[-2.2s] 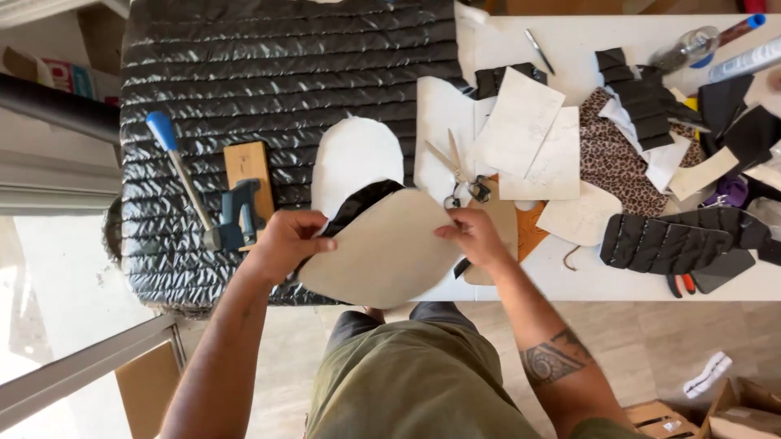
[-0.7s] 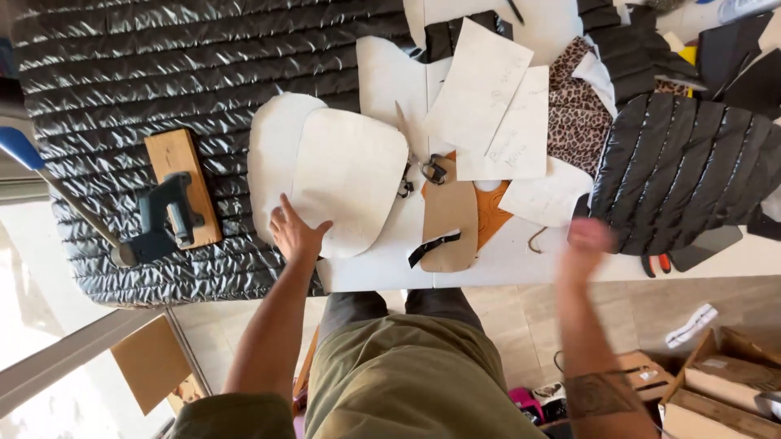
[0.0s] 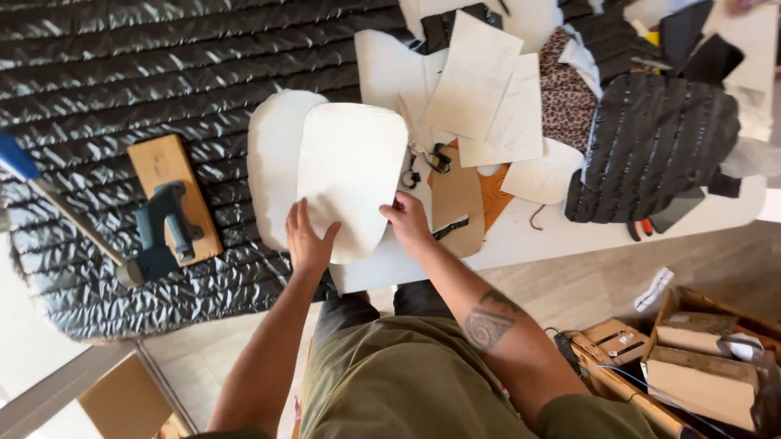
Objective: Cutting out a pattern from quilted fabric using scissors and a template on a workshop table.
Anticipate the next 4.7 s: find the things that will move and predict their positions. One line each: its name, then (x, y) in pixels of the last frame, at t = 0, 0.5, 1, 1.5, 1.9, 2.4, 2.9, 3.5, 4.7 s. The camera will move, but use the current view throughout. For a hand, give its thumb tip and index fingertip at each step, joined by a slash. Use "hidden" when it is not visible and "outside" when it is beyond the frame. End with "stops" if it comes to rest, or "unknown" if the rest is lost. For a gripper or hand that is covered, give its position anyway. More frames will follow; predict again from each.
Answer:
large rounded cream template: (350, 179) (592, 215) (641, 230) (635, 209) (551, 224) (472, 189) (608, 188) (710, 214) (413, 172)
pair of angular paper templates: (486, 91) (486, 91) (496, 85) (449, 94) (580, 152) (498, 195) (628, 186) (746, 228) (439, 156)
small rounded paper template: (543, 172) (543, 172) (543, 172) (543, 172) (543, 172) (543, 172) (544, 166) (544, 159) (419, 194)
left hand: (338, 223)/(304, 200) (427, 199)/(422, 161) (503, 152)/(509, 122) (423, 145)/(431, 142) (551, 225)/(555, 219) (505, 264)/(504, 255) (576, 242)/(581, 232) (517, 162)/(513, 155) (416, 196)/(391, 186)
right hand: (383, 205)/(387, 201) (625, 260)/(635, 246) (702, 251)/(692, 238) (697, 218)/(684, 199) (596, 214)/(595, 192) (540, 200)/(508, 200) (639, 244)/(655, 229) (742, 253)/(759, 247) (587, 101)/(591, 90)

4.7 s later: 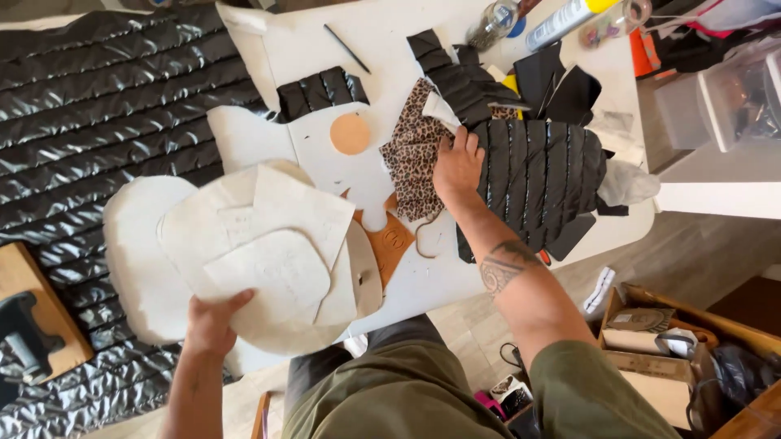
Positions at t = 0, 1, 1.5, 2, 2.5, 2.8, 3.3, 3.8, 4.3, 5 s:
large rounded cream template: (256, 259) (270, 259) (262, 289) (327, 277) (571, 171) (567, 226) (568, 209) (562, 196) (561, 211) (516, 138)
pair of angular paper templates: (293, 232) (277, 265) (273, 272) (358, 250) (606, 178) (600, 228) (600, 216) (592, 199) (598, 216) (555, 130)
small rounded paper template: (269, 278) (264, 272) (266, 296) (330, 276) (563, 178) (558, 233) (557, 223) (549, 206) (553, 221) (515, 149)
U-shaped paper template: hidden (310, 242) (280, 326) (306, 301) (515, 185) (518, 242) (516, 232) (511, 217) (514, 230) (477, 173)
white-backed quilted scrap: (442, 112) (414, 132) (414, 132) (414, 132) (414, 132) (430, 131) (398, 131) hidden hidden (236, 424)
forked black quilted scrap: (461, 80) (404, 76) (404, 76) (404, 76) (404, 76) (417, 61) (416, 64) (416, 64) (399, 65) outside
leopard print fabric: (412, 156) (412, 156) (412, 156) (412, 156) (412, 156) (412, 156) (438, 151) (417, 160) stops
left hand: (256, 287)/(237, 274) (273, 281)/(250, 270) (249, 326)/(237, 307) (245, 321)/(268, 286) (358, 199)/(358, 162) (389, 130)/(418, 100) (351, 160)/(359, 148) (380, 155)/(399, 122) (386, 110)/(396, 101) outside
right hand: (442, 154)/(444, 142) (333, 299)/(322, 279) (322, 322)/(345, 280) (377, 290)/(387, 249) (565, 259)/(570, 227) (572, 277)/(578, 268) (582, 279)/(576, 254) (574, 261)/(570, 240) (575, 279)/(572, 254) (545, 202)/(536, 177)

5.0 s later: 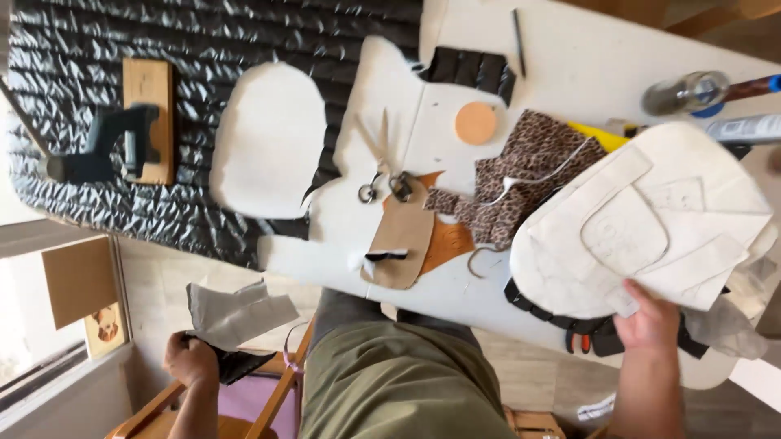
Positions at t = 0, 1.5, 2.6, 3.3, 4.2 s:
large rounded cream template: (635, 222) (621, 397) outside outside outside
rounded black quilted panel: (555, 315) (555, 315) (574, 328) (573, 349) (586, 177)
pair of angular paper templates: (683, 238) (649, 422) outside outside outside
small rounded paper template: (625, 232) (613, 393) outside outside outside
U-shaped paper template: (571, 232) (579, 368) outside outside outside
narrow black quilted pieces: hidden hidden (666, 355) (655, 321) (557, 226)
left hand: (190, 348)/(197, 332) (453, 295)/(452, 274) (560, 334)/(562, 320) (583, 315)/(586, 312) (535, 171)/(527, 156)
right hand: (624, 299)/(631, 271) (596, 437)/(613, 421) outside outside outside

